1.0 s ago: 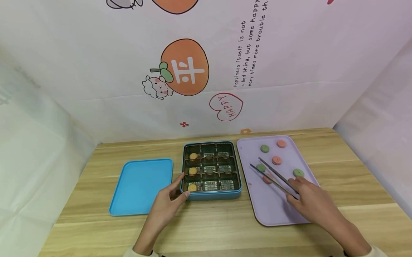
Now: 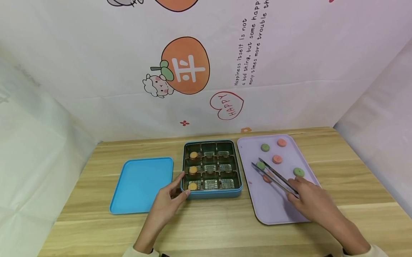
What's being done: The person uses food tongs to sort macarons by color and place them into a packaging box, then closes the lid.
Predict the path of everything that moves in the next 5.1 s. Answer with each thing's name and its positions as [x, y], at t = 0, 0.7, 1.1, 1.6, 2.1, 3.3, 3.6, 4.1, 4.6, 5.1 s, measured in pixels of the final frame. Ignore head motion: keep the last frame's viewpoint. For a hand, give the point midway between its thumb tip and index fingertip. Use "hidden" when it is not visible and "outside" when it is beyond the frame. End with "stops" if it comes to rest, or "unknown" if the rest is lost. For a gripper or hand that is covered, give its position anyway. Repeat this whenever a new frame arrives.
metal food tongs: [278, 178] [274, 175] [262, 178] [240, 187] [232, 191] [232, 192] [234, 191] [249, 186] [275, 182] [298, 186]
green macaron: [261, 166] [256, 161] [242, 163] [221, 174] [213, 178] [212, 184] stops
right hand: [291, 189] [288, 187] [276, 190] [256, 198] [250, 202] [249, 201] [251, 199] [264, 198] [290, 195] [315, 199]

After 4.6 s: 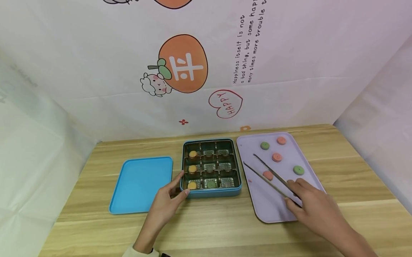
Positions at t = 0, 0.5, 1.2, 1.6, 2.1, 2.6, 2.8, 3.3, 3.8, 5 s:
metal food tongs: [275, 181] [298, 184] [312, 185] [314, 185] [313, 186] [313, 186] [311, 186] [297, 182] [275, 174] [227, 174]
green macaron: [299, 170] [299, 170] [299, 170] [299, 170] [299, 170] [297, 170] [295, 169] [280, 164] [258, 158] [212, 161]
right hand: [290, 193] [315, 197] [329, 197] [330, 197] [330, 199] [328, 199] [327, 199] [312, 195] [289, 188] [244, 183]

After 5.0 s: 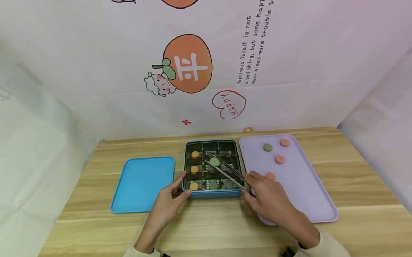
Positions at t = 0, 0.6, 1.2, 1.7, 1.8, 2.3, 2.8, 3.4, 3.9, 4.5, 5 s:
metal food tongs: [230, 175] [228, 175] [228, 175] [230, 174] [232, 173] [247, 164] [260, 159] [269, 158] [273, 156] [277, 156] [277, 158]
right hand: [247, 184] [246, 187] [244, 185] [247, 182] [248, 181] [262, 175] [273, 172] [282, 170] [286, 168] [290, 171] [290, 173]

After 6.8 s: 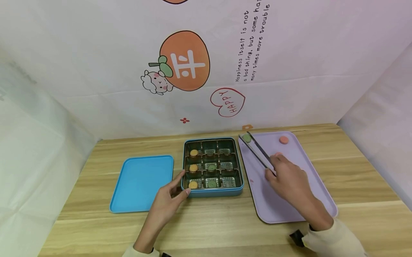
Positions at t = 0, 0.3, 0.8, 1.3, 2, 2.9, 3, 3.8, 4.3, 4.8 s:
metal food tongs: [259, 153] [251, 154] [231, 158] [225, 160] [224, 160] [248, 162] [252, 162] [285, 179] [292, 186] [292, 186]
green macaron: [247, 138] [237, 139] [218, 145] [212, 148] [209, 152] stops
right hand: [274, 171] [264, 167] [248, 168] [240, 169] [239, 169] [263, 172] [268, 173] [301, 188] [311, 195] [311, 196]

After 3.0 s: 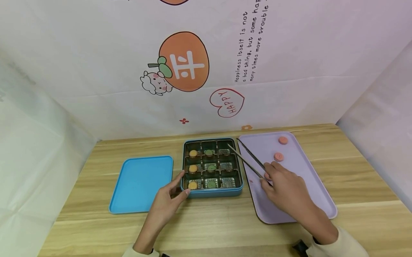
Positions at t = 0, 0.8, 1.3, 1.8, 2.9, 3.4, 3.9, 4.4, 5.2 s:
metal food tongs: [252, 162] [284, 179] [292, 186] [292, 186] [285, 179] [273, 179] [261, 182] [258, 184] [257, 184]
pink macaron: [270, 175] [270, 175] [270, 175] [269, 175] [260, 166] [247, 166] [234, 171] [232, 175] [231, 175]
right hand: [267, 174] [301, 188] [310, 195] [310, 196] [301, 190] [288, 188] [276, 188] [273, 191] [272, 191]

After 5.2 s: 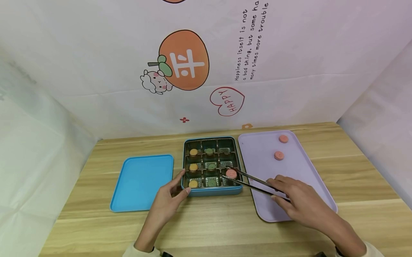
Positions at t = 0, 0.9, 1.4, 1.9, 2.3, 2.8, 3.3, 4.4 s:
metal food tongs: [257, 183] [257, 183] [267, 178] [279, 170] [288, 166] [296, 165] [298, 167] [298, 169]
pink macaron: [231, 173] [230, 182] stops
right hand: [272, 190] [274, 190] [281, 186] [293, 180] [302, 177] [311, 176] [314, 177] [314, 179]

